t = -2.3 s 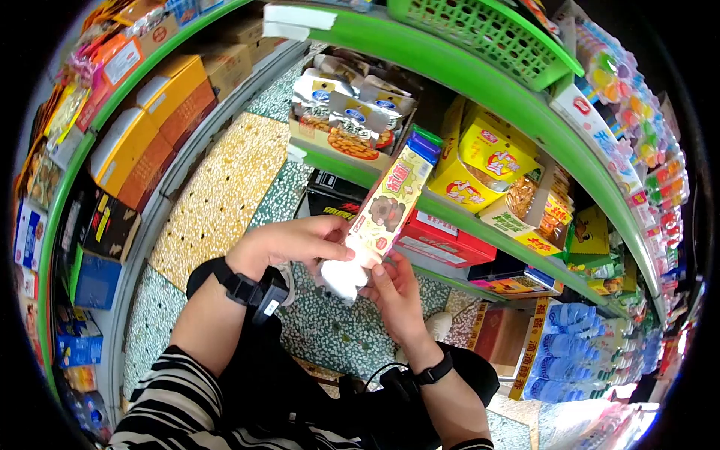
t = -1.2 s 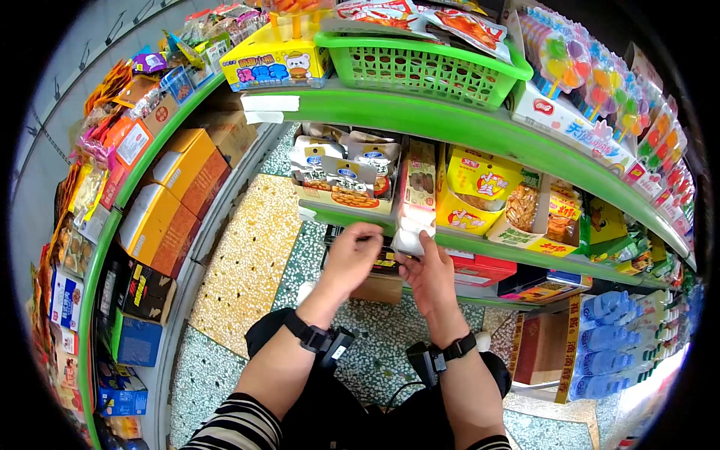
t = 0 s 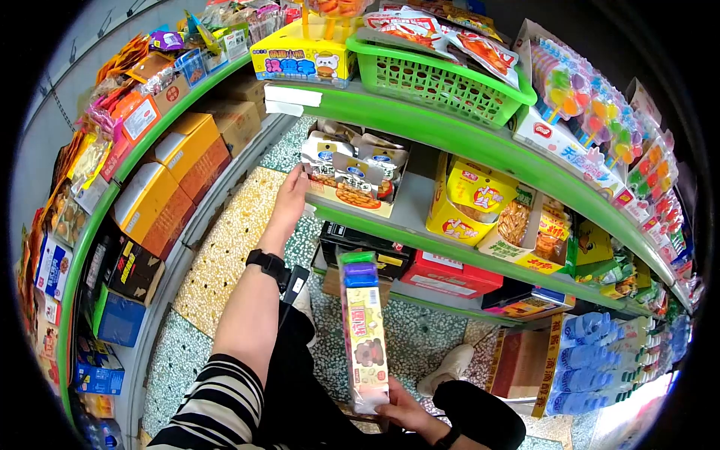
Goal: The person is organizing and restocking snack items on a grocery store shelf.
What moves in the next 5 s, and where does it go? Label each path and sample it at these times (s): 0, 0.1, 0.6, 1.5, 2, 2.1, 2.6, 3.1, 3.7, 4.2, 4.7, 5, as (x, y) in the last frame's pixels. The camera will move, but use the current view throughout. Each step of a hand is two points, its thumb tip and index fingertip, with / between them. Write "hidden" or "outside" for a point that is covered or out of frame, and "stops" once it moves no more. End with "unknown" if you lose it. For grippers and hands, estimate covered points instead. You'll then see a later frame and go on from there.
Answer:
long narrow candy box: (364, 332) (361, 330) (365, 322) (308, 216) (314, 172) (320, 168) (322, 163) (329, 151) (328, 161) (328, 167) stops
display box of silver peanut packets: (352, 170) (359, 173) (387, 182) stops
left hand: (305, 174)/(303, 164) (310, 176)/(309, 165) (339, 184)/(331, 173) (298, 212)/(299, 197) (295, 183)/(302, 174) (300, 177)/(308, 169) (322, 210)/(301, 174) (324, 194)/(315, 164) (327, 196)/(322, 168) (426, 299)/(420, 288) (445, 314)/(438, 300) (437, 308)/(432, 292)
right hand: (375, 410)/(370, 376) (375, 410)/(368, 374) (377, 401)/(371, 369) (304, 276)/(306, 258) (305, 264)/(309, 251) (308, 274)/(311, 260) (336, 312)/(342, 295) (349, 333)/(352, 314) (374, 345)/(375, 326) (453, 283)/(448, 280) (498, 204)/(516, 194) (498, 201)/(509, 199)

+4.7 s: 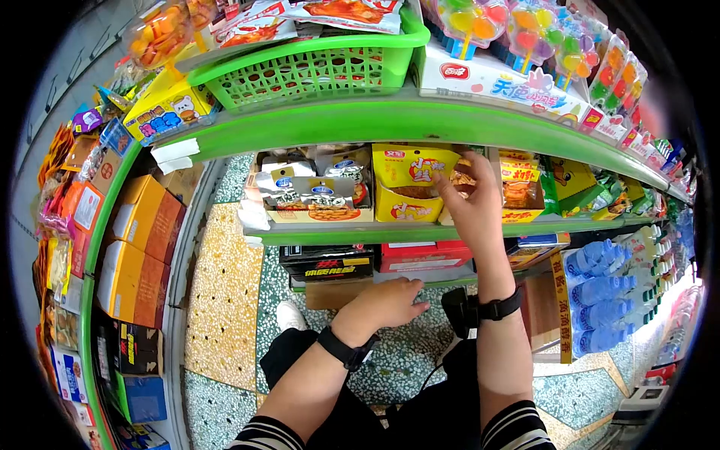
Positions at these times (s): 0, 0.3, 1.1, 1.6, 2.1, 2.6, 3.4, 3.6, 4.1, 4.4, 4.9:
yellow spicy strip packets: (414, 171) (413, 171) (425, 171) (481, 164) (508, 184) (485, 269) (418, 289) (408, 293) (396, 297) (400, 307) (393, 328)
left hand: (425, 304)/(414, 290) (415, 300)/(406, 284) (395, 300)/(385, 285) (395, 298)/(386, 284) (393, 271)/(392, 270) (403, 251)/(423, 258) (413, 307)/(412, 277) (406, 312)/(406, 280) (396, 312)/(399, 292) (365, 311)/(355, 296) (356, 295)/(342, 287)
right hand: (440, 173)/(459, 154) (440, 170)/(452, 162) (458, 157)/(456, 152) (517, 167)/(516, 164) (537, 193)/(528, 182) (515, 261)/(501, 248) (424, 298)/(429, 278) (419, 294)/(423, 277) (399, 314)/(409, 292) (407, 321)/(414, 301) (394, 334)/(405, 325)

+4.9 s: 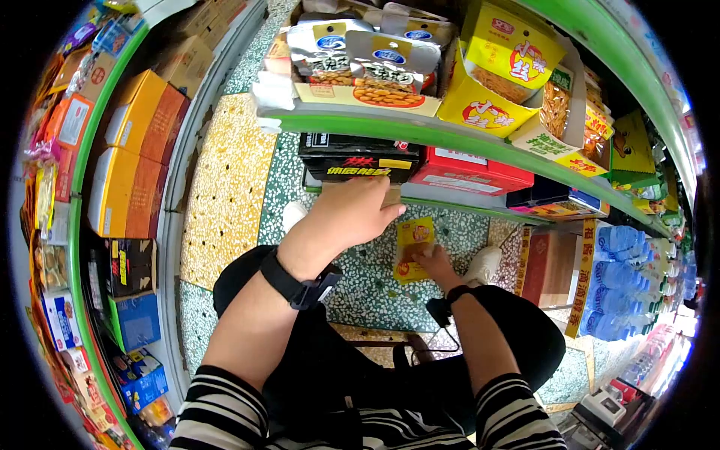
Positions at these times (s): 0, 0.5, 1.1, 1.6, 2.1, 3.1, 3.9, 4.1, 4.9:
yellow spicy strip packets: (414, 249) (398, 257) (393, 265) stops
yellow spicy strip packets: (509, 56) (509, 56) (509, 56) (509, 56) (517, 61) (590, 105) (497, 244) (486, 249) (484, 235)
left hand: (400, 208)/(380, 194) (405, 221)/(388, 203) (426, 223)/(404, 207) (436, 221)/(416, 204) (429, 227)/(416, 201) (425, 189)/(414, 183) (483, 251)/(477, 234) (477, 278)/(482, 252) (479, 264)/(484, 233)
right hand: (414, 256)/(425, 248) (395, 264)/(406, 257) (409, 269)/(416, 273) (504, 185)/(498, 197) (544, 66)/(561, 66) (630, 150)/(625, 135) (541, 237)/(535, 216) (532, 228)/(526, 217) (495, 253)/(485, 236)

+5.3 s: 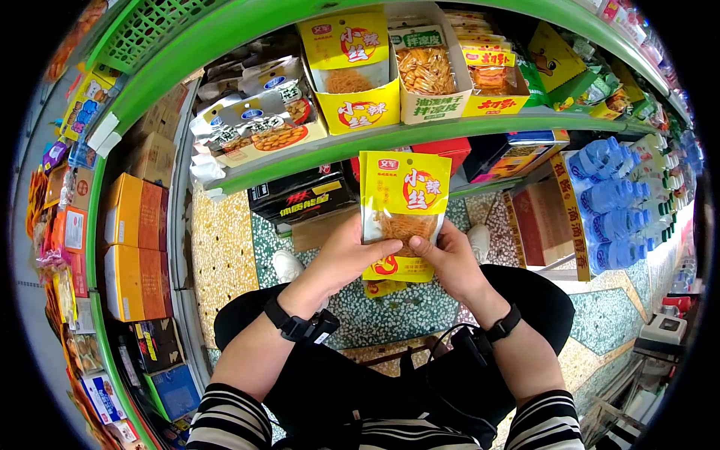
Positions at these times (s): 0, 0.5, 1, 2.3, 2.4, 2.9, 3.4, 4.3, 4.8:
yellow spicy strip packets: (403, 216) (402, 215) (428, 217) (400, 258) (398, 267) stops
yellow spicy strip packets: (347, 52) (347, 52) (347, 52) (347, 52) (347, 52) (347, 52) (355, 56) (459, 134) (396, 222)
left hand: (401, 243)/(401, 213) (399, 242)/(400, 214) (358, 222)/(348, 209) (361, 228)/(353, 222) (361, 224)/(353, 219) (345, 192)/(346, 195) (323, 193)/(319, 203) (331, 188)/(334, 192) (385, 242)/(392, 217)
right hand: (413, 237)/(409, 221) (413, 239)/(410, 220) (435, 229)/(434, 220) (416, 266)/(425, 263) (408, 258)/(414, 258) (402, 61)/(408, 58) (376, 44)/(392, 43) (524, 142)/(502, 119) (442, 207)/(424, 199)

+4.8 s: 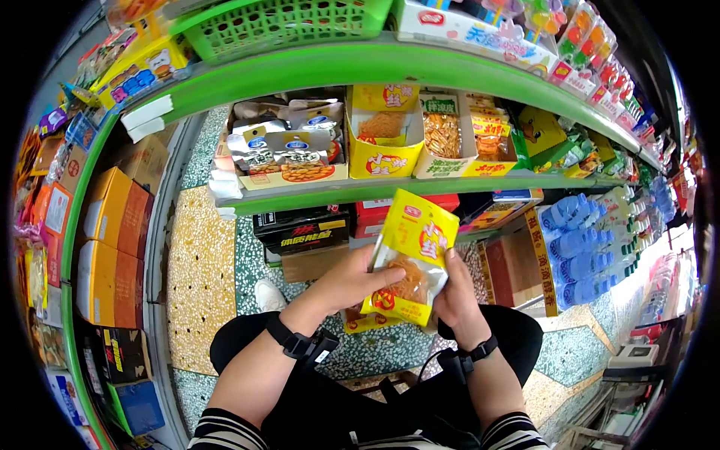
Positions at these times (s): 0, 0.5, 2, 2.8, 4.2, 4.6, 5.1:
yellow spicy strip packets: (409, 259) (404, 254) (404, 297) stops
yellow spicy strip packets: (384, 112) (384, 112) (384, 112) (384, 112) (493, 132) (410, 264) (403, 265)
left hand: (404, 274)/(405, 255) (399, 278)/(395, 255) (374, 273)/(367, 266) (363, 256)/(353, 249) (353, 252)/(344, 246) (395, 255)/(404, 256) (394, 276)/(385, 258)
right hand: (446, 250)/(429, 242) (407, 278)/(405, 266) (411, 299)/(417, 299) (421, 104)/(430, 93) (525, 145)/(510, 135) (452, 245)/(447, 229) (401, 288)/(404, 268)

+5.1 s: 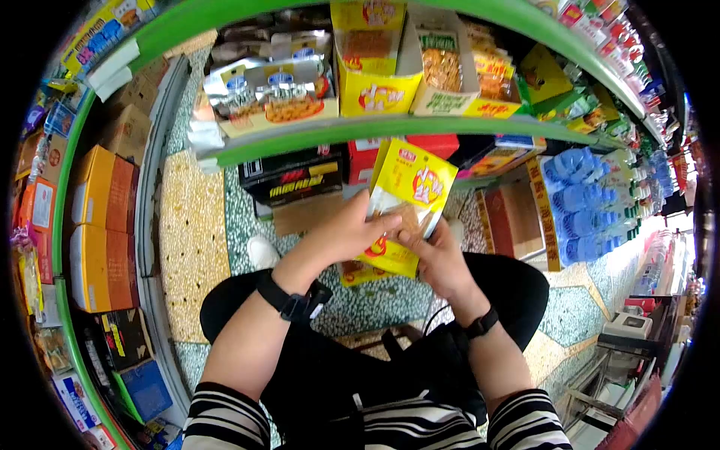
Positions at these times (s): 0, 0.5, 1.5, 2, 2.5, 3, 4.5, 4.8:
yellow spicy strip packets: (403, 208) (399, 268) (381, 253) (368, 259) stops
yellow spicy strip packets: (368, 37) (368, 37) (368, 37) (368, 37) (369, 29) (384, 33) (415, 201) (403, 216)
left hand: (393, 219)/(383, 201) (354, 205)/(338, 200) (356, 213)/(341, 204) (355, 210)/(337, 201) (352, 215)/(337, 206) (351, 215)/(336, 206) (395, 219)/(388, 197) (368, 208)/(353, 195)
right hand: (403, 233)/(405, 211) (389, 280)/(400, 261) (379, 269)/(385, 266) (399, 170)/(392, 171) (388, 20)/outside (418, 28)/(417, 14) (430, 203)/(423, 191) (405, 236)/(403, 221)

